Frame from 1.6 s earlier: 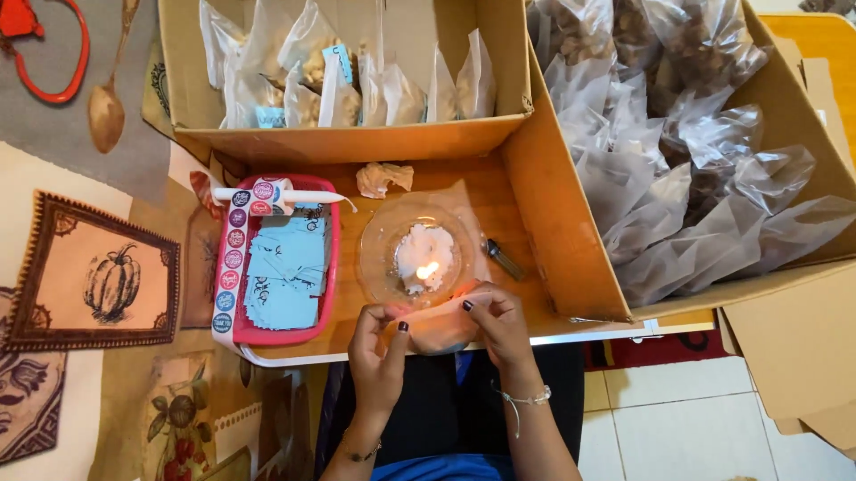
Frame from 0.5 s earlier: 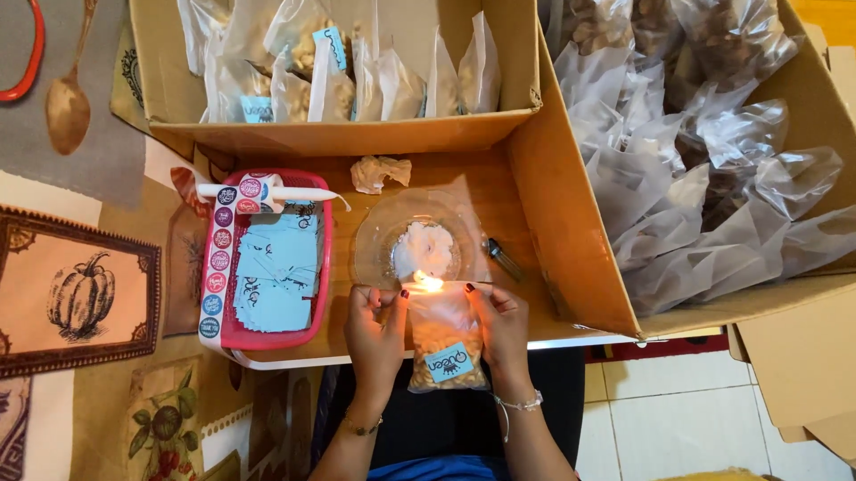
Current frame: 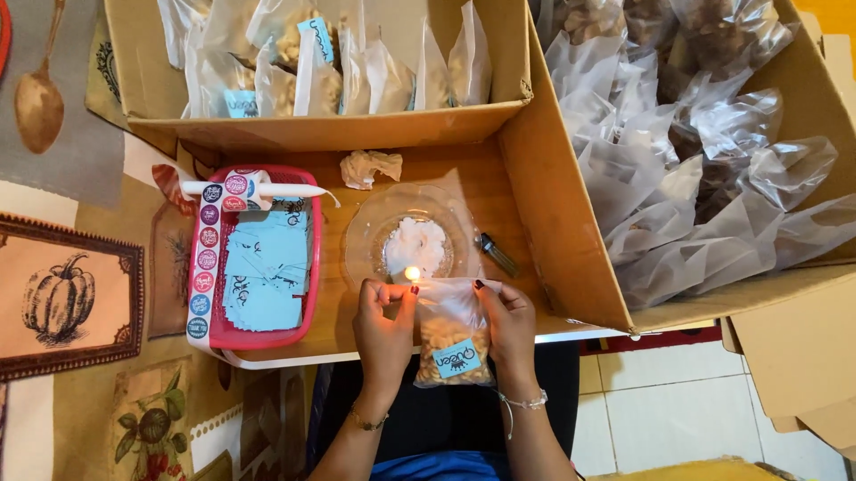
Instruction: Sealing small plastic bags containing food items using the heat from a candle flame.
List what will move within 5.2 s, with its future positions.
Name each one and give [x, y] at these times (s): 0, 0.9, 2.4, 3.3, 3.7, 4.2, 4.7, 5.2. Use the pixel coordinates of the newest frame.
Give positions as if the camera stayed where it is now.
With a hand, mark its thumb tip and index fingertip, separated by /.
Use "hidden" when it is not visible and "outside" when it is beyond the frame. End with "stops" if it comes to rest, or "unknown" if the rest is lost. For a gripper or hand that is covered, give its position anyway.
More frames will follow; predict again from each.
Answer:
clear bag of peanuts with blue label: [451, 337] [446, 334] [430, 337] [416, 338] [412, 337] [415, 338] [425, 336] [435, 333]
left hand: [408, 292]/[390, 309] [406, 287]/[383, 308] [384, 293]/[363, 317] [366, 299]/[352, 319] [360, 300]/[348, 320] [364, 301]/[353, 318] [376, 295]/[364, 315] [389, 292]/[379, 311]
right hand: [479, 287]/[474, 282] [473, 288]/[471, 288] [449, 284]/[447, 275] [437, 284]/[430, 299] [431, 285]/[425, 281] [435, 286]/[429, 282] [448, 284]/[440, 288] [459, 285]/[453, 280]

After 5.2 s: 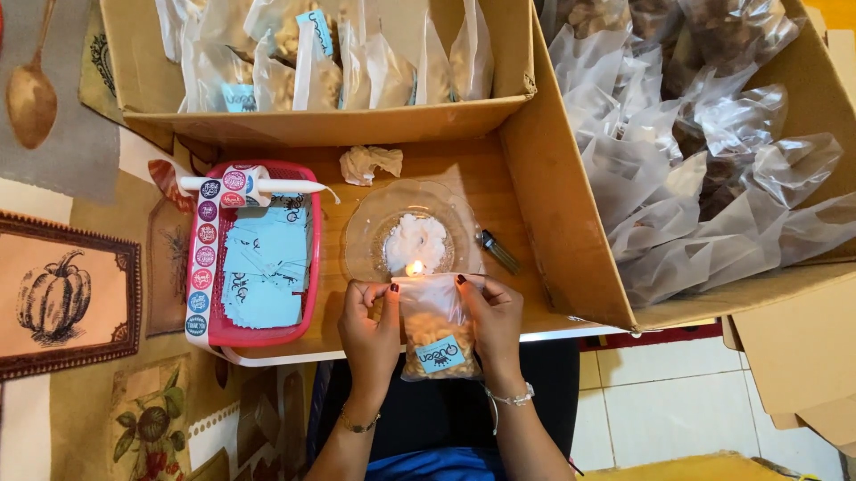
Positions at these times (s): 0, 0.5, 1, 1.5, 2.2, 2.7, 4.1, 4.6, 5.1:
clear bag of peanuts with blue label: [436, 330] [451, 329] [452, 330] [447, 338] [453, 353] [442, 354] stops
left hand: [390, 289]/[379, 308] [411, 283]/[392, 304] [406, 305]/[395, 316] [404, 335]/[405, 329] [424, 358]/[421, 354] [429, 366]/[426, 361] [425, 374]/[426, 369] [438, 379]/[436, 381] [445, 370]/[448, 377]
right hand: [460, 282]/[454, 277] [476, 283]/[475, 283] [483, 292]/[478, 290] [485, 308]/[477, 304] [491, 340]/[489, 335] [459, 350]/[460, 348] [462, 362]/[457, 353] [466, 367]/[463, 341] [464, 370]/[464, 364]

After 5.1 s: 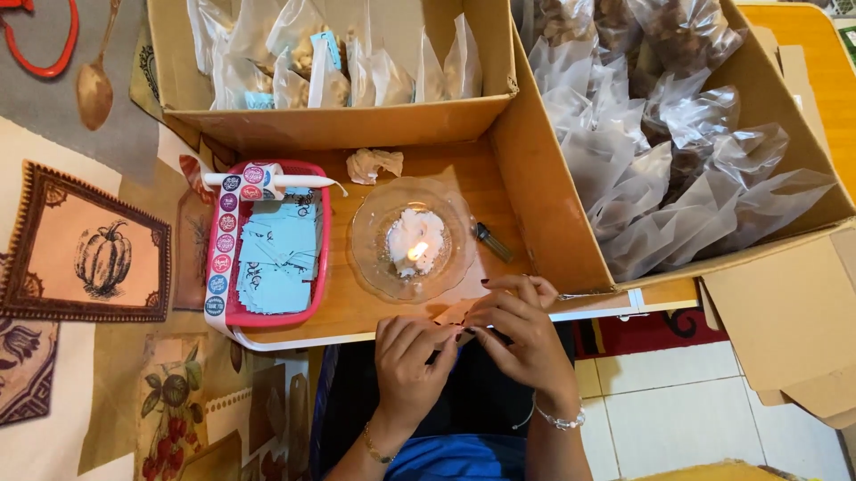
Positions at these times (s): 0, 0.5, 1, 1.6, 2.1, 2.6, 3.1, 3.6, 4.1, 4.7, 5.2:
clear bag of peanuts with blue label: [453, 317] [458, 317] [449, 313] [444, 312] [449, 310] [447, 309] [444, 304] [435, 310] [426, 312] [464, 300] [456, 308]
left hand: [453, 327]/[456, 332] [441, 326]/[442, 324] [425, 308]/[428, 305] [407, 297]/[405, 294] [405, 272]/[409, 268] [405, 277]/[409, 270] [402, 271]/[405, 264] [390, 276]/[393, 268] [381, 288]/[386, 278] [435, 316]/[436, 318] [438, 325]/[438, 319]
right hand: [470, 326]/[470, 322] [485, 303]/[482, 281] [467, 281]/[461, 283] [462, 269]/[466, 286] [467, 256]/[466, 274] [471, 258]/[469, 272] [466, 256]/[460, 268] [459, 259]/[452, 267] [444, 266]/[438, 274] [497, 286]/[496, 264] [460, 326]/[472, 273]

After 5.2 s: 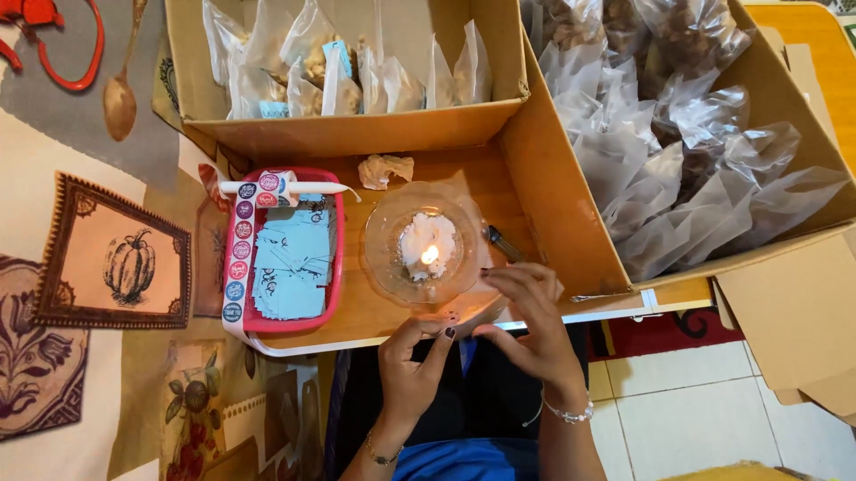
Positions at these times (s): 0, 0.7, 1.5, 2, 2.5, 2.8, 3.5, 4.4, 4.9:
clear bag of peanuts with blue label: [469, 314] [461, 320] [464, 336] [476, 382] [439, 142] outside [397, 56] stops
clear bag of dark brown snacks: hidden hidden hidden hidden hidden hidden hidden [692, 152] [451, 331]
left hand: [451, 331]/[451, 326] [456, 335]/[458, 332] [446, 341]/[454, 335] [464, 418]/[488, 319] [413, 127]/[390, 81] outside [497, 33]/[508, 4] [675, 148]/[645, 169] [396, 333]/[410, 329]
right hand: [473, 332]/[484, 279] [473, 328]/[477, 321] [483, 336]/[480, 328] [486, 364]/[487, 361] [573, 324]/[586, 293] [556, 326]/[554, 305] [572, 306]/[553, 295] [565, 329]/[576, 294] [450, 374]/[460, 343]

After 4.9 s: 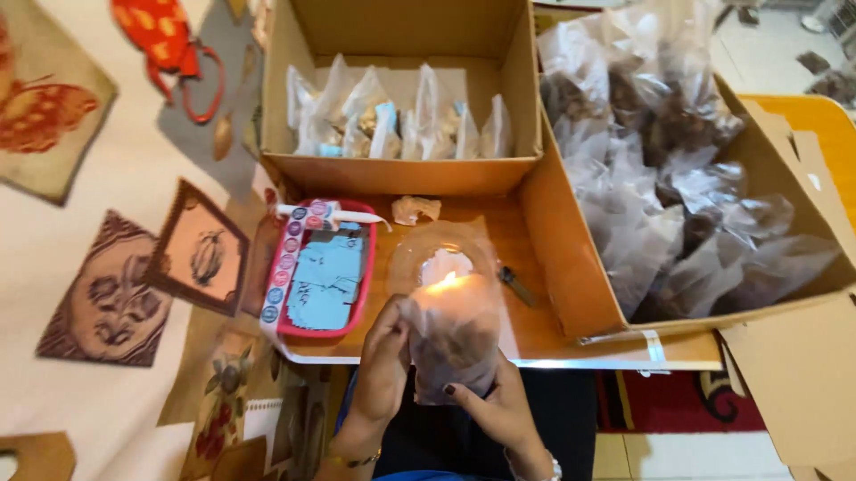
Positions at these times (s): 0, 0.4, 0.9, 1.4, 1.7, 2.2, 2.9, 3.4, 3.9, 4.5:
clear bag of dark brown snacks: [452, 341] [356, 353] [348, 365] [411, 332] [424, 326] [429, 331] [431, 331] [419, 340] [430, 342] [443, 349]
light blue paper label: hidden hidden hidden hidden hidden hidden hidden [335, 337] [405, 337] [525, 338]
left hand: [404, 325]/[416, 328] [374, 380]/[354, 354] [352, 393]/[341, 359] [411, 354]/[402, 322] [424, 351]/[413, 313] [430, 349]/[424, 320] [432, 346]/[423, 312] [419, 373]/[379, 303] [443, 382]/[427, 338] [427, 366]/[422, 316]
right hand: [449, 385]/[462, 361] [379, 404]/[376, 343] [325, 261]/[324, 244] [323, 281]/[321, 277] [320, 270]/[325, 268] [334, 269]/[328, 270] [319, 282]/[345, 284] [342, 334]/[336, 325] unknown

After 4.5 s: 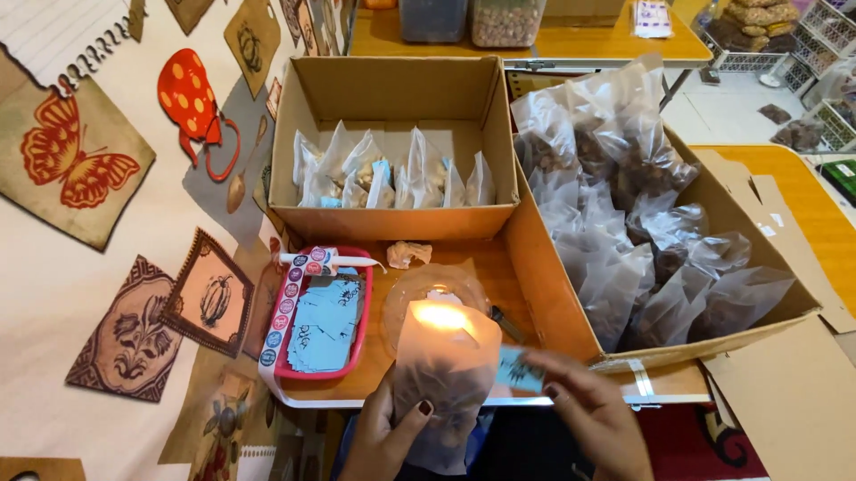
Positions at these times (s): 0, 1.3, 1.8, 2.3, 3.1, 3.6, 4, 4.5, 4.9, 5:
clear bag of dark brown snacks: [443, 383] [484, 410] [467, 413] [460, 405] [453, 393] [465, 398] [465, 385] [465, 371] stops
light blue paper label: [519, 370] [487, 407] [467, 417] [472, 422] [471, 385] [471, 358] [488, 353] [492, 356] [481, 354] [480, 358]
left hand: [429, 399]/[423, 353] [440, 460]/[504, 433] unknown
right hand: [547, 388]/[526, 357] [474, 380]/[471, 387] [468, 388]/[463, 393] [472, 398]/[494, 398] [479, 373]/[473, 369] [478, 342]/[458, 337] [484, 321]/[467, 322] [493, 330]/[481, 320] [487, 322]/[470, 302] [482, 331]/[464, 309]

